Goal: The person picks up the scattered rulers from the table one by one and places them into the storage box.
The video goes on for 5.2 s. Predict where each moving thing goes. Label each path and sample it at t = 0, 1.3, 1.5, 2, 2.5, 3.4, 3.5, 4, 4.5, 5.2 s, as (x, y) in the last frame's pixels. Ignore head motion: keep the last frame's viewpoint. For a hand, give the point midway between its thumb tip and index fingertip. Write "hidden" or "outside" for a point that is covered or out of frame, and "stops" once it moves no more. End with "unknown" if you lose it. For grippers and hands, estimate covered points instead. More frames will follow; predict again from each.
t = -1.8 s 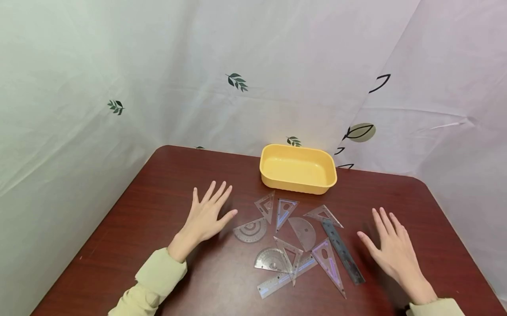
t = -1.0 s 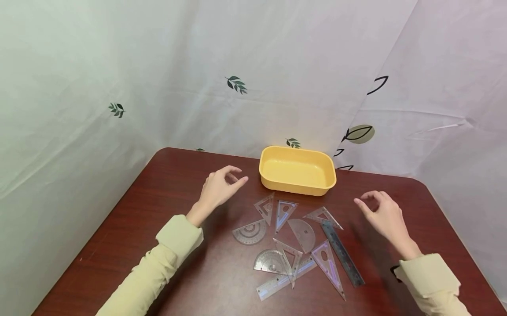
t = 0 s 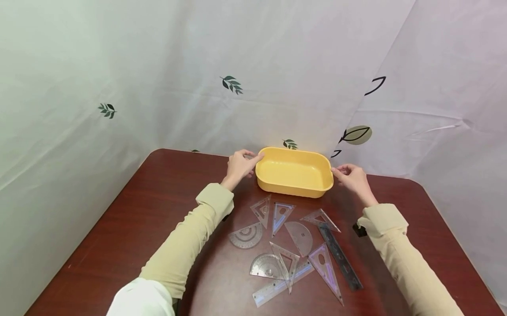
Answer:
yellow plastic storage box: (294, 172) (300, 176) (300, 177) (300, 181) stops
left hand: (256, 156) (261, 165) (261, 166) (261, 169) (259, 170) stops
right hand: (334, 171) (335, 177) (336, 179) (337, 182) (335, 183) (334, 180) (337, 180) (336, 202) (331, 226) (334, 248)

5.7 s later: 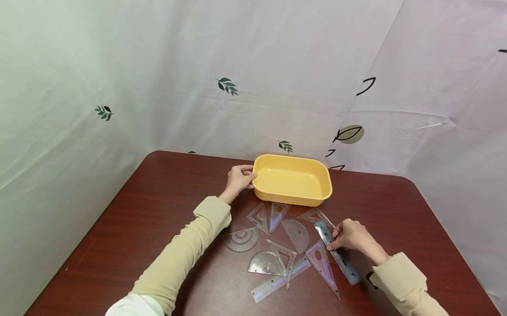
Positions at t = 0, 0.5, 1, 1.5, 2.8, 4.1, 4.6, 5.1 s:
blue-green translucent straight ruler: (337, 252) (337, 248) (337, 230) (318, 199) (291, 191) stops
right hand: (331, 248) (331, 243) (327, 222) (310, 195) (283, 190) (284, 193) (287, 187) (293, 179)

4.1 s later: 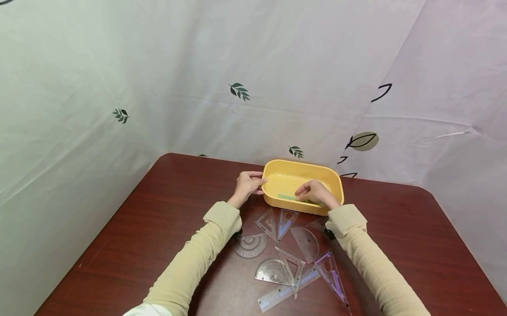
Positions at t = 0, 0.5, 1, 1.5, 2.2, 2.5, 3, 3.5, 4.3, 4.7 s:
right hand: (294, 198) (297, 192) (304, 185) (325, 198) (336, 221) (333, 223) (326, 228) (327, 229) (332, 229) (335, 227)

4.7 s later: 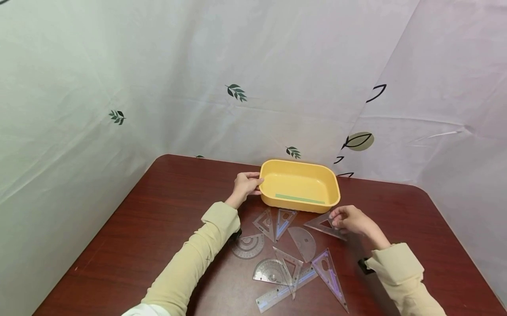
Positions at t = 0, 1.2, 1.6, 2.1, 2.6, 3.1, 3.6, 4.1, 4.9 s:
clear triangular set square: (326, 225) (312, 192) (308, 188) (302, 192) (300, 194) stops
right hand: (332, 226) (317, 188) (309, 185) (303, 188) (300, 194) (301, 196) (301, 195) (301, 193) (292, 215)

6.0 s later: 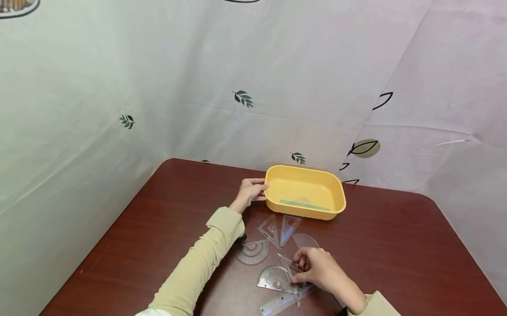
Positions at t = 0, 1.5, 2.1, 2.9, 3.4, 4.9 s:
clear brownish-edged set square: (294, 275) (295, 273) (294, 273) (293, 256) (301, 233) (304, 185)
right hand: (290, 277) (295, 286) (293, 273) (293, 248) (301, 225) (309, 179)

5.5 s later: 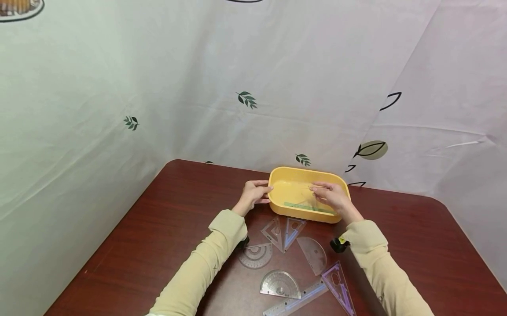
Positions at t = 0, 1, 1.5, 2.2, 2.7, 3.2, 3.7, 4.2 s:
clear brownish-edged set square: (305, 191) (301, 202) stops
right hand: (311, 186) (307, 200) (307, 197) (308, 191) (299, 197) (277, 212) (262, 234) (256, 252)

